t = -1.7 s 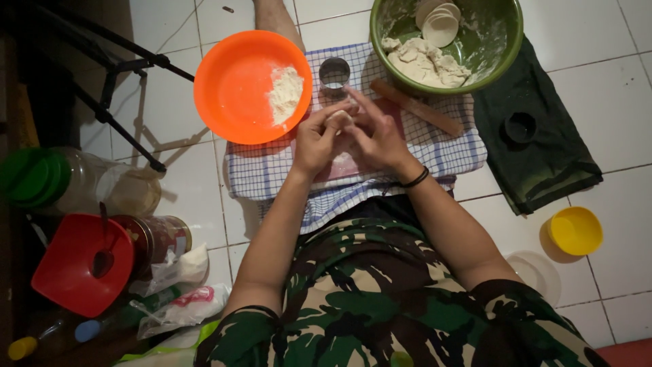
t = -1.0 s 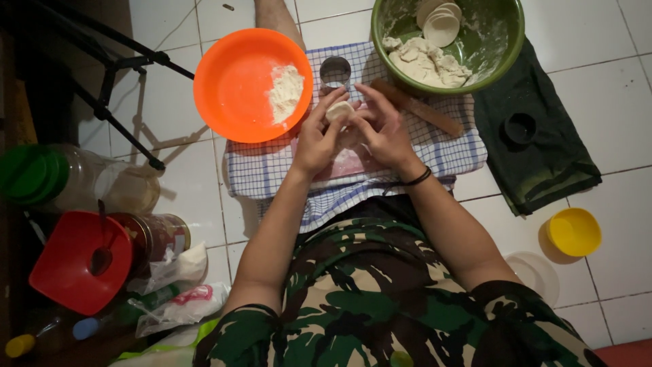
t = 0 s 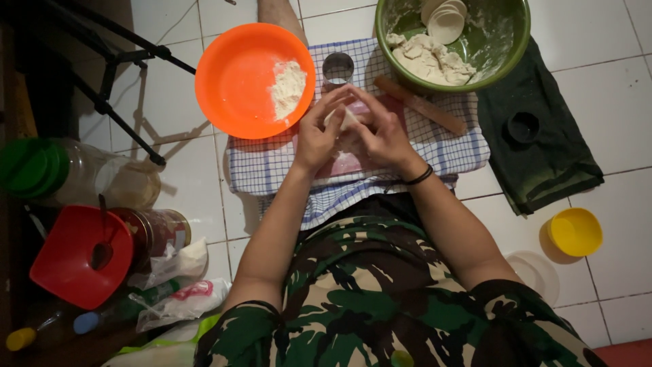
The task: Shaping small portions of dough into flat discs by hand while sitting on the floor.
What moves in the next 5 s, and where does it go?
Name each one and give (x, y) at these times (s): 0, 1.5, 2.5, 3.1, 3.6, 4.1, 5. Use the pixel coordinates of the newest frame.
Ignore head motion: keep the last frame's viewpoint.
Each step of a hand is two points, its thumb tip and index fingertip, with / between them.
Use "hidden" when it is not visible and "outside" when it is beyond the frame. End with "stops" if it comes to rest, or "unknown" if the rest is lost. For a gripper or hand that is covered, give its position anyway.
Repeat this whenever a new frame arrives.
left hand: (345, 109)/(349, 87) (350, 111)/(363, 99) (350, 114)/(358, 100) (358, 117)/(359, 98) (349, 111)/(359, 103) (344, 109)/(356, 99) (354, 112)/(360, 114)
right hand: (348, 126)/(347, 86) (344, 130)/(349, 76) (359, 116)/(376, 69) (355, 117)/(367, 73) (350, 125)/(356, 76) (337, 139)/(344, 81) (350, 126)/(359, 73)

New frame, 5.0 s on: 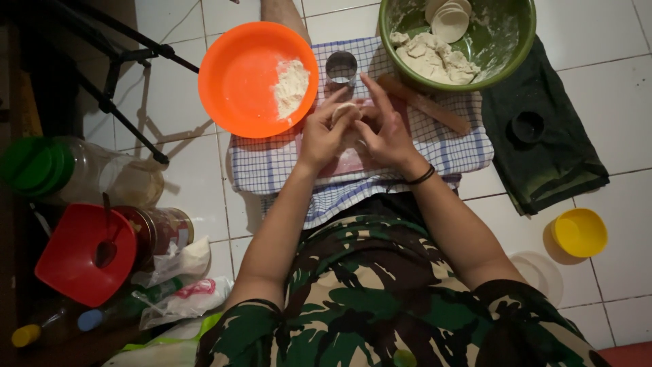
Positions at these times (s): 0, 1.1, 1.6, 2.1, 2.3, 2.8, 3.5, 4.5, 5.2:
small white dough disc: (345, 112) (349, 119) (340, 109) (337, 119) (333, 118) (348, 114) stops
left hand: (357, 111)/(363, 113) (358, 118)/(356, 113) (350, 111)/(343, 95) (358, 117)/(348, 97) (354, 114)/(347, 103) (340, 105)/(349, 95) (342, 108)/(355, 82) (349, 112)/(353, 92) (345, 109)/(352, 77)
right hand: (353, 125)/(362, 72) (359, 129)/(364, 72) (352, 124)/(362, 71) (349, 134)/(349, 81) (349, 135)/(349, 82) (344, 129)/(356, 75) (363, 108)/(382, 62) (358, 115)/(373, 68) (348, 123)/(367, 69)

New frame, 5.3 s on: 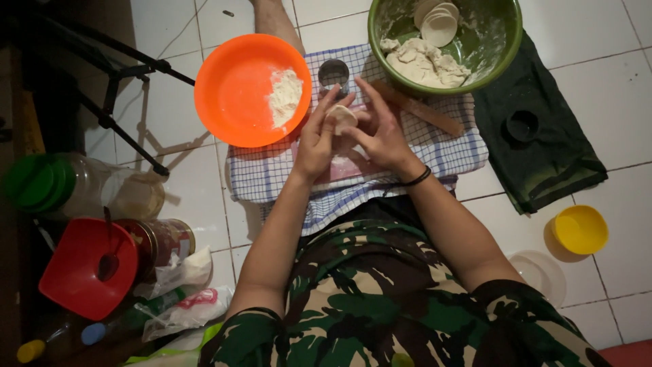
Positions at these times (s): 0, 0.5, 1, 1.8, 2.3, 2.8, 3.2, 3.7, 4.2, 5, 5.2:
left hand: (335, 117)/(339, 85) (334, 110)/(350, 95) (334, 111)/(344, 94) (328, 112)/(334, 88) (340, 114)/(351, 95) (338, 115)/(348, 91) (337, 113)/(345, 88) (344, 120)/(343, 87) (345, 121)/(346, 91) (346, 117)/(355, 110) (345, 115)/(353, 104)
right hand: (338, 135)/(354, 79) (330, 147)/(340, 87) (342, 132)/(348, 84) (338, 135)/(349, 84) (340, 133)/(351, 82) (350, 122)/(363, 78) (334, 136)/(343, 87) (350, 120)/(367, 72) (342, 134)/(346, 81) (335, 140)/(336, 86) (345, 131)/(352, 84)

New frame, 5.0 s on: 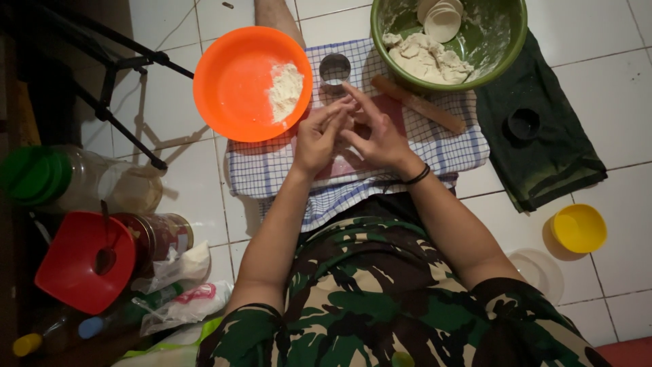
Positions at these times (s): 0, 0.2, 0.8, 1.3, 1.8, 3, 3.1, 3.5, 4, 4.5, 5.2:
left hand: (347, 113)/(356, 105) (346, 110)/(355, 99) (335, 111)/(352, 92) (336, 111)/(345, 93) (337, 109)/(348, 91) (339, 107)/(348, 88) (331, 106)/(344, 89) (345, 112)/(354, 95) (336, 110)/(340, 86) (336, 112)/(335, 83) (332, 109)/(326, 76)
right hand: (336, 136)/(337, 80) (346, 126)/(354, 78) (349, 121)/(360, 74) (354, 114)/(373, 71) (348, 121)/(361, 70) (344, 125)/(353, 81) (338, 134)/(353, 77) (344, 124)/(353, 77) (349, 119)/(371, 68) (352, 119)/(371, 67) (351, 114)/(355, 81)

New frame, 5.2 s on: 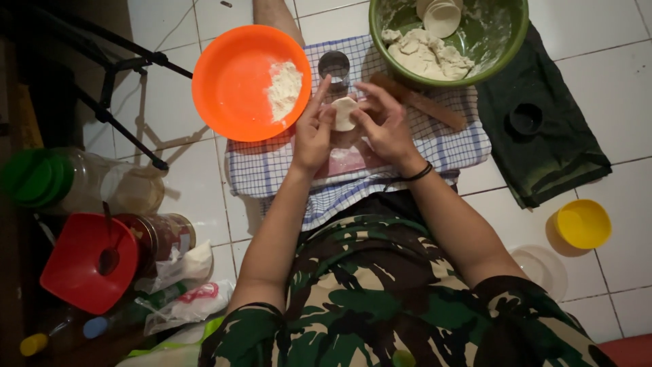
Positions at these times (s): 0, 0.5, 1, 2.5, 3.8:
left hand: (331, 108)/(325, 75) (335, 106)/(334, 101) (342, 110)/(345, 110) (343, 114)/(324, 81) (346, 112)/(340, 105)
right hand: (350, 113)/(354, 79) (348, 110)/(351, 96) (343, 119)/(344, 114) (352, 111)/(354, 90) (353, 112)/(355, 105)

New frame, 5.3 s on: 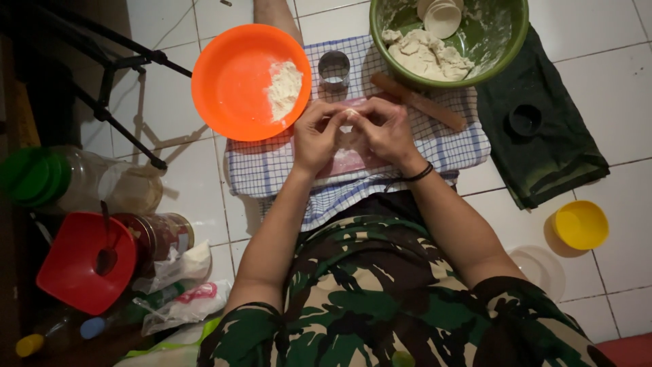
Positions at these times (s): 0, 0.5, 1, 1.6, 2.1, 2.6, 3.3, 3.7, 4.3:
right hand: (344, 116)/(346, 113) (353, 105)/(352, 101) (352, 105)/(351, 105) (348, 120)/(352, 85) (348, 131)/(342, 81) (338, 126)/(340, 90) (336, 131)/(341, 85) (344, 121)/(342, 93) (339, 131)/(333, 94)

